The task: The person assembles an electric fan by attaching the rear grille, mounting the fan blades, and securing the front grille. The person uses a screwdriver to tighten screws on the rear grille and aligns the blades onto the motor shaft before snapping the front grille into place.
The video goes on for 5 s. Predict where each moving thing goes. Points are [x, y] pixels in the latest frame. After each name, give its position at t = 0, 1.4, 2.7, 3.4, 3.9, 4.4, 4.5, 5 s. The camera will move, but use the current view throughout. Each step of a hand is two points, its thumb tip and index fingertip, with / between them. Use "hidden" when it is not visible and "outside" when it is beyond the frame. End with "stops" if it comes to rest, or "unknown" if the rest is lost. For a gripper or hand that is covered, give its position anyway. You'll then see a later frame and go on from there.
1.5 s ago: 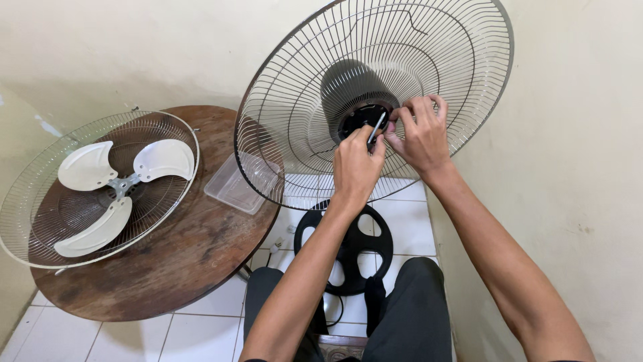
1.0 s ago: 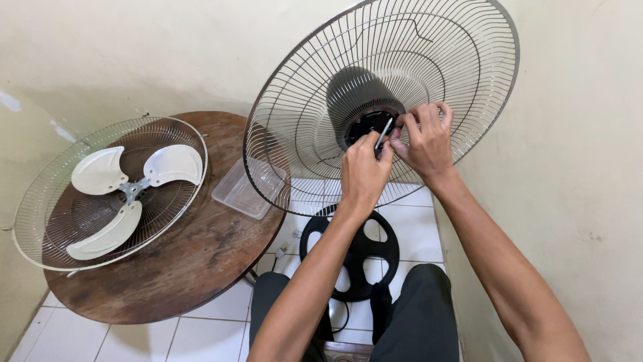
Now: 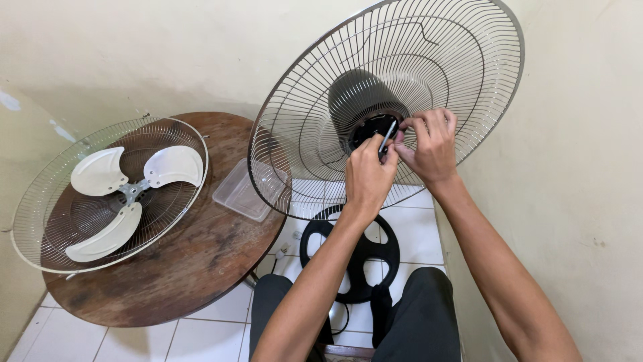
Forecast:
black-handled screwdriver: [385, 142] [387, 140] [385, 143] [383, 144] [376, 147] [291, 164] [267, 172] [196, 193]
left hand: [393, 147]/[389, 145] [395, 147]/[389, 145] [393, 147]/[390, 144] [393, 147]/[388, 149] [390, 142]/[388, 144] [317, 157]/[326, 156] [299, 163]/[306, 163] [236, 180]/[245, 177]
right hand: [396, 138]/[407, 124] [395, 140]/[406, 125] [394, 144]/[402, 128] [397, 142]/[404, 132] [415, 136]/[420, 128] [330, 171]/[330, 164] [312, 177]/[311, 169] [252, 186]/[258, 175]

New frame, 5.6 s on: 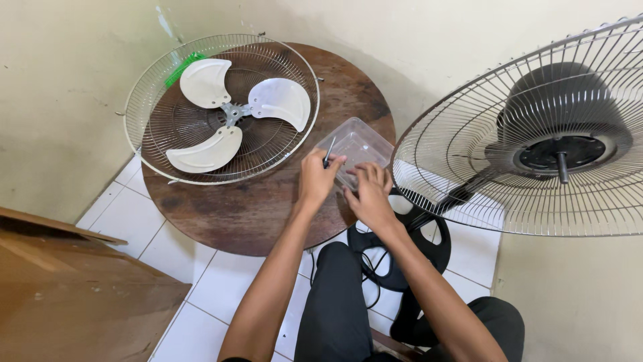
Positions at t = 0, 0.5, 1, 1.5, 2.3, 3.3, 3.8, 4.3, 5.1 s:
black-handled screwdriver: [328, 157] [330, 142] [341, 159] [331, 169] stops
clear plastic container: [355, 152] [350, 160] [341, 164] [343, 173] stops
three-blade metal fan propeller: [234, 112] [234, 112] [234, 112] [234, 112] [235, 107] [239, 96] [252, 75] [401, 136] [583, 226]
left hand: [345, 157]/[335, 158] [336, 158]/[327, 148] [334, 174]/[337, 157] [271, 134]/[261, 120] [242, 138]/[237, 111] [253, 116]/[254, 107] [252, 76]/[237, 55] [367, 109]/[364, 104] [536, 210]/[546, 190]
right hand: [346, 190]/[348, 172] [349, 203]/[347, 191] [348, 203]/[347, 186] [296, 154]/[292, 133] [258, 171]/[259, 127] [255, 174]/[255, 121] [331, 116]/[328, 99] [539, 179]/[523, 167] outside

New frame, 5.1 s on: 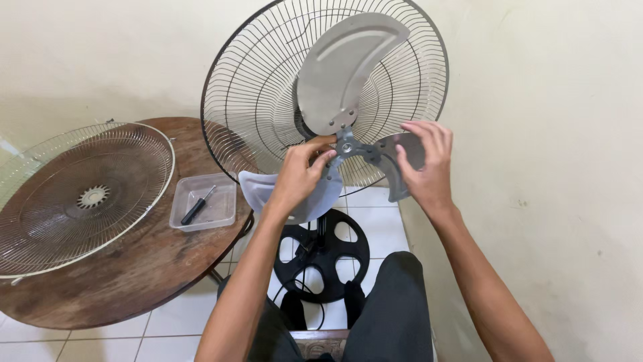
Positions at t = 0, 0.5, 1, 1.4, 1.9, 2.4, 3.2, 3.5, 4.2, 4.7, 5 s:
three-blade metal fan propeller: [347, 148] [338, 132] [338, 131] [339, 128] [334, 125] [345, 127] stops
left hand: [332, 154]/[333, 139] [326, 137]/[328, 125] [325, 138]/[326, 126] [324, 134]/[327, 120] [323, 130]/[323, 117] [334, 131]/[337, 118] [329, 131]/[331, 119] [331, 133]/[331, 122] [339, 129]/[336, 116] [342, 131]/[337, 124] [339, 129]/[337, 118]
right hand: [398, 148]/[403, 126] [344, 133]/[345, 121] [343, 132]/[343, 123] [345, 128]/[344, 120] [340, 124]/[339, 119] [351, 127]/[351, 122] [348, 126]/[346, 120] [350, 126]/[348, 121] [352, 127]/[351, 121] [351, 121]/[345, 116] [354, 126]/[351, 120]

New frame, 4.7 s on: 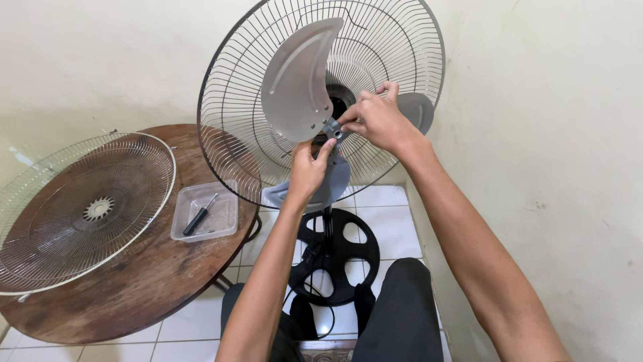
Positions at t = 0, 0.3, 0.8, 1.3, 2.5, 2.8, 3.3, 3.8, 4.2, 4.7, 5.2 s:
three-blade metal fan propeller: [337, 134] [338, 134] [329, 143] [315, 142] [295, 136] [298, 131] [294, 133] [293, 131] [299, 135] [306, 138] [302, 134]
fan head with black rear grille: [330, 106] [330, 106] [316, 110] [323, 116] [316, 123] [317, 123] [317, 123] [314, 120] [313, 121] [311, 115] [305, 113]
left hand: [335, 140]/[331, 133] [332, 139]/[330, 127] [323, 145]/[326, 130] [309, 144]/[308, 132] [304, 135]/[279, 118] [308, 129]/[289, 117] [307, 133]/[289, 120] [295, 158]/[312, 134] [291, 155]/[289, 126] [325, 179]/[330, 164] [322, 149]/[311, 118]
right hand: [344, 129]/[339, 124] [347, 134]/[345, 128] [435, 81]/[456, 59] [435, 78]/[415, 89] [406, 116]/[392, 112] [400, 122]/[388, 118] [402, 124]/[388, 119] [407, 120]/[392, 118] [421, 99]/[397, 102] [429, 96]/[404, 105] [426, 95]/[403, 104]

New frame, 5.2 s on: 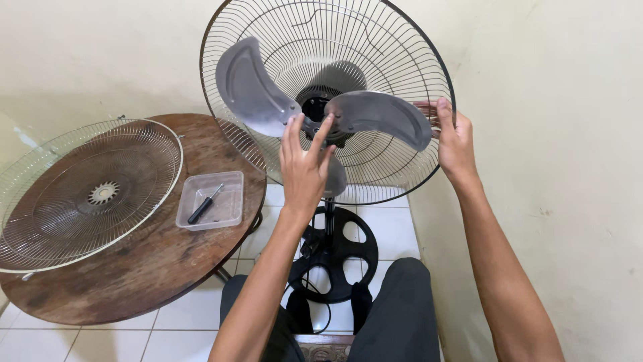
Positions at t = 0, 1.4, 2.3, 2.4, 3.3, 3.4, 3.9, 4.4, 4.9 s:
three-blade metal fan propeller: [318, 130] [331, 136] [333, 136] [333, 136] [335, 137] [334, 137] [321, 136] stops
fan head with black rear grille: [320, 109] [338, 116] stops
left hand: [334, 146]/[327, 114] [338, 140]/[325, 122] [333, 144]/[326, 131] [333, 143]/[325, 131] [328, 142]/[325, 131] [326, 141]/[325, 129] [272, 143]/[274, 131] [149, 194]/[143, 182] [181, 225]/[171, 208]
right hand: [444, 97]/[418, 105] [388, 128]/[391, 121] [343, 132]/[342, 125] [341, 131]/[341, 126] [342, 135]/[343, 130] [343, 136]/[345, 129] [280, 150]/[279, 132] [171, 186]/[152, 170] [187, 201]/[171, 193]

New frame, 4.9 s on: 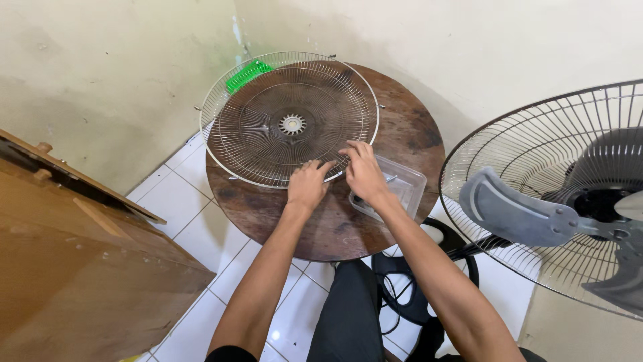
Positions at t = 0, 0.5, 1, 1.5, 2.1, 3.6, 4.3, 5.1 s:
silver front grille with center badge: [292, 125] [290, 116] [293, 17] [319, 27] [287, 109] [623, 260] outside [640, 351]
left hand: [330, 183]/[330, 162] [326, 148]/[326, 139] [283, 81]/[272, 73] [34, 116]/[61, 111] [138, 129]/[154, 107] [495, 78]/[503, 72] outside outside
right hand: [351, 167]/[343, 151] [374, 131]/[390, 114] [367, 113]/[378, 95] [416, 59]/[405, 58] outside outside outside outside

